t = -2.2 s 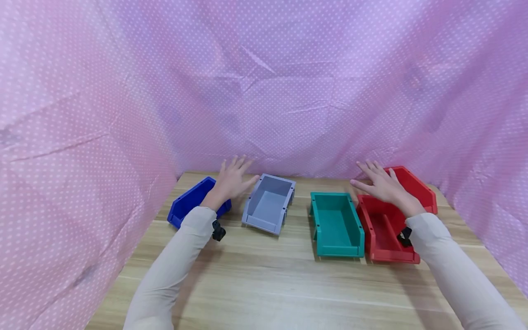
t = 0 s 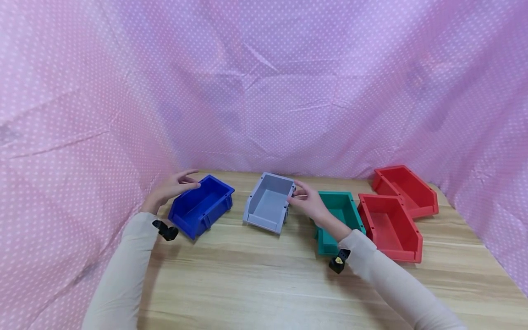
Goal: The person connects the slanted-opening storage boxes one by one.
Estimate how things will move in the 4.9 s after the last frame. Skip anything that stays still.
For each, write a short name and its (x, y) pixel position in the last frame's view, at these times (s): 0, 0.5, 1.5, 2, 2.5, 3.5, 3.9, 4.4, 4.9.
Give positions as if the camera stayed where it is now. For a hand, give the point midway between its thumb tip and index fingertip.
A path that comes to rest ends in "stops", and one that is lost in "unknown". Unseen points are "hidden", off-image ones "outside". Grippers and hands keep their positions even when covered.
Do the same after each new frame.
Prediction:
blue storage bin: (201, 204) (202, 205) (204, 202) (208, 201) (214, 200) (217, 198) stops
gray storage bin: (270, 202) (270, 202) (270, 201) (271, 199) (276, 198) (281, 174) (270, 175) (267, 183) (266, 188)
left hand: (194, 178) (192, 183) (194, 186) (195, 186) (199, 187) (202, 185) (203, 185) (205, 183) (206, 182)
right hand: (290, 190) (288, 193) (286, 194) (286, 191) (292, 190) (299, 166) (289, 167) (285, 175) (284, 180)

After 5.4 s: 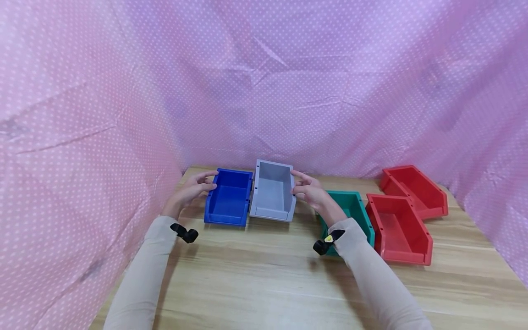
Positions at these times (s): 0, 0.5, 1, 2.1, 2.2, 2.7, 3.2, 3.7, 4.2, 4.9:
right hand: (290, 181) (291, 182) (290, 183) (291, 183) (291, 183) (290, 181) (288, 178) (288, 174) (264, 165) (253, 177)

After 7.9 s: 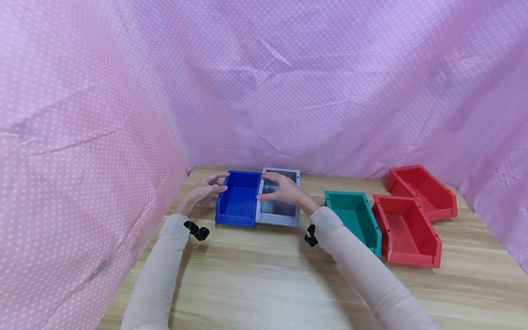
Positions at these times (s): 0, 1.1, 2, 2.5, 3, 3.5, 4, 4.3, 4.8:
green storage bin: (352, 220) (352, 220) (352, 220) (352, 220) (352, 220) (352, 220) (352, 220) (352, 220) (367, 228)

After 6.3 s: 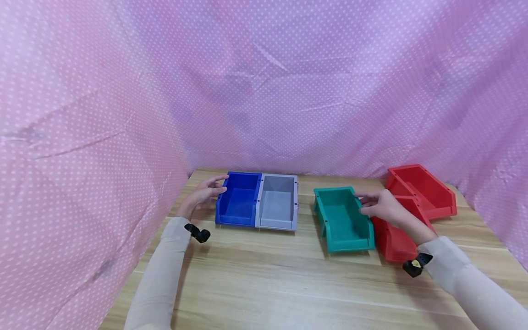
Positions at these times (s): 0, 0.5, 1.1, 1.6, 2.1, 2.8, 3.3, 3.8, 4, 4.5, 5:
green storage bin: (344, 219) (344, 211) (335, 195) (328, 190) (325, 192) (325, 194) stops
right hand: (357, 204) (358, 193) (351, 178) (346, 179) (342, 180) stops

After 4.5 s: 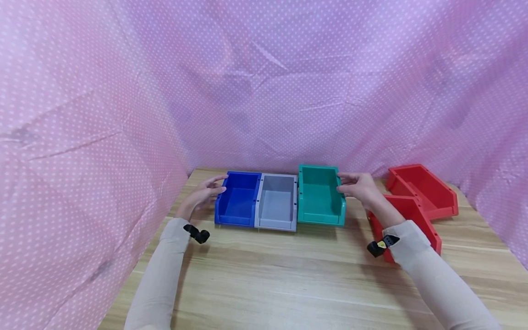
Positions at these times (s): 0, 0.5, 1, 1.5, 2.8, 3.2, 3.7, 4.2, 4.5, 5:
right hand: (338, 181) (338, 182) (337, 182) (342, 175) (298, 184) (298, 185) (298, 186) stops

